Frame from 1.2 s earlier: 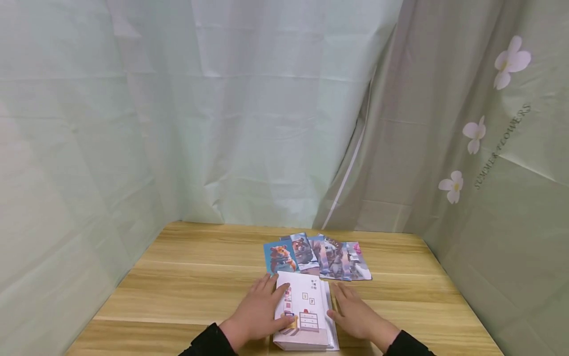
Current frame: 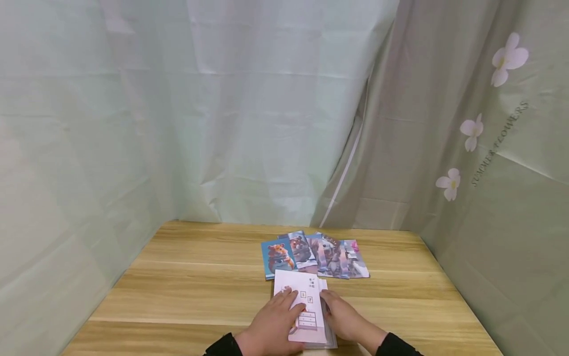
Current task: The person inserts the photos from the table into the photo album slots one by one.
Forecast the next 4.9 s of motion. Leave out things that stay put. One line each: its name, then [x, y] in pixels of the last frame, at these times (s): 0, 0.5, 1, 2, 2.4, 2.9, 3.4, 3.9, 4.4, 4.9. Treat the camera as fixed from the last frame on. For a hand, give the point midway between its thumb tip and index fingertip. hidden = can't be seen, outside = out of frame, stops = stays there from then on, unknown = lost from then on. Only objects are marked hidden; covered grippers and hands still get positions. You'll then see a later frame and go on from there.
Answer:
white photo album: [302, 310] [302, 309] [302, 307] [298, 309] [288, 308] [279, 308] stops
left hand: [296, 327] [296, 325] [295, 313] [269, 289] [243, 288] [222, 291] [211, 301] [215, 311] [219, 313] [223, 316]

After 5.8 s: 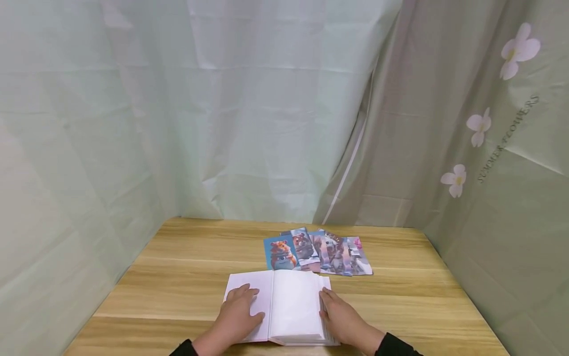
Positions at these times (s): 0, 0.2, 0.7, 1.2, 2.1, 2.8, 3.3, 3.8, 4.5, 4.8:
pastel photo of a grey kitten: [323, 251] [323, 251] [323, 251] [323, 251] [323, 251] [321, 249] [321, 249] [321, 248] [325, 244] [335, 243]
left hand: [251, 305] [264, 306] [284, 317] [288, 320] stops
right hand: [310, 305] [311, 305] [310, 305] [310, 305] [315, 258] [316, 248] [317, 253] [317, 255] [330, 247] [342, 247]

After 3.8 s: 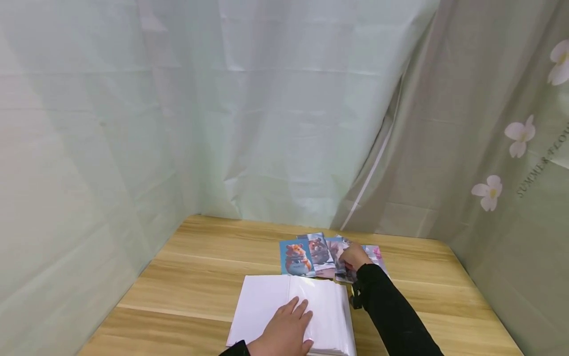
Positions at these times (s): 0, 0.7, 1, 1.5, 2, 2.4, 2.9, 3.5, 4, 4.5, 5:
pastel photo of a grey kitten: [339, 255] [343, 251] [353, 250] [345, 239] [317, 241] [311, 246] [310, 246] [310, 247] [307, 242] stops
right hand: [334, 262] [348, 255] [361, 255] [349, 246] [320, 250] [313, 256] [310, 258] [310, 259] [307, 256] stops

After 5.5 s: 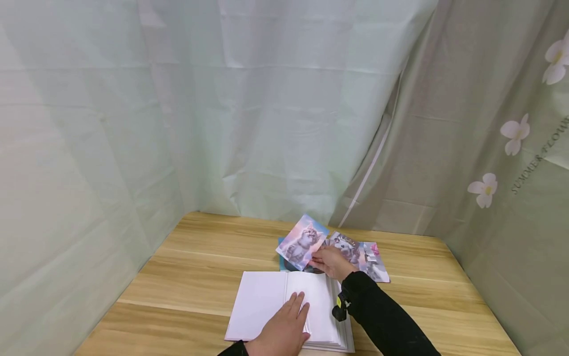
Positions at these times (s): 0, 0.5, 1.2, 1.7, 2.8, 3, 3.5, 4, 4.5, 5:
pastel photo of a grey kitten: [302, 242] [302, 243] [304, 248] [310, 253] [309, 260] [309, 262] [309, 265] [308, 266] [308, 267] [308, 274]
right hand: [303, 255] [303, 255] [305, 260] [316, 262] [314, 266] [314, 267] [312, 267] [313, 252] [312, 249] [312, 256]

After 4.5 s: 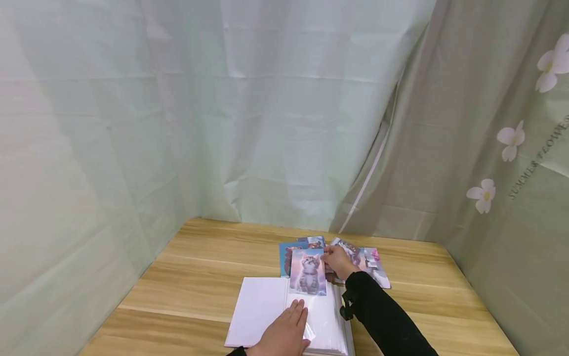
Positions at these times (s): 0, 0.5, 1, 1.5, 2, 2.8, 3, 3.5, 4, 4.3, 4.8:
pastel photo of a grey kitten: [309, 272] [308, 280] [308, 285] [308, 286] [308, 287] [308, 292] [309, 295] [309, 300] stops
right hand: [313, 255] [312, 261] [313, 267] [311, 266] [302, 262] [300, 267] [300, 269] [300, 274] stops

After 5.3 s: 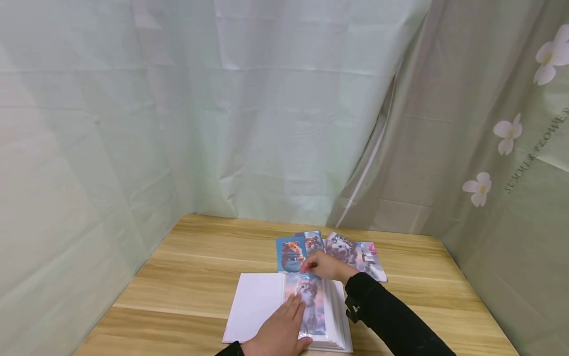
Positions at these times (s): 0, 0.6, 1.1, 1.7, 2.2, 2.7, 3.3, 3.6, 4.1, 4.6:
pastel photo of a grey kitten: [305, 304] [305, 306] [305, 304] [304, 299] [294, 283] hidden hidden hidden hidden hidden
left hand: [299, 324] [300, 326] [299, 325] [297, 319] [286, 301] [257, 295] [237, 304] [236, 315] [240, 324] [242, 329]
right hand: [295, 274] [296, 274] [305, 268] [313, 263] [318, 261] [322, 261] [334, 262] [341, 263] [355, 260] [366, 254]

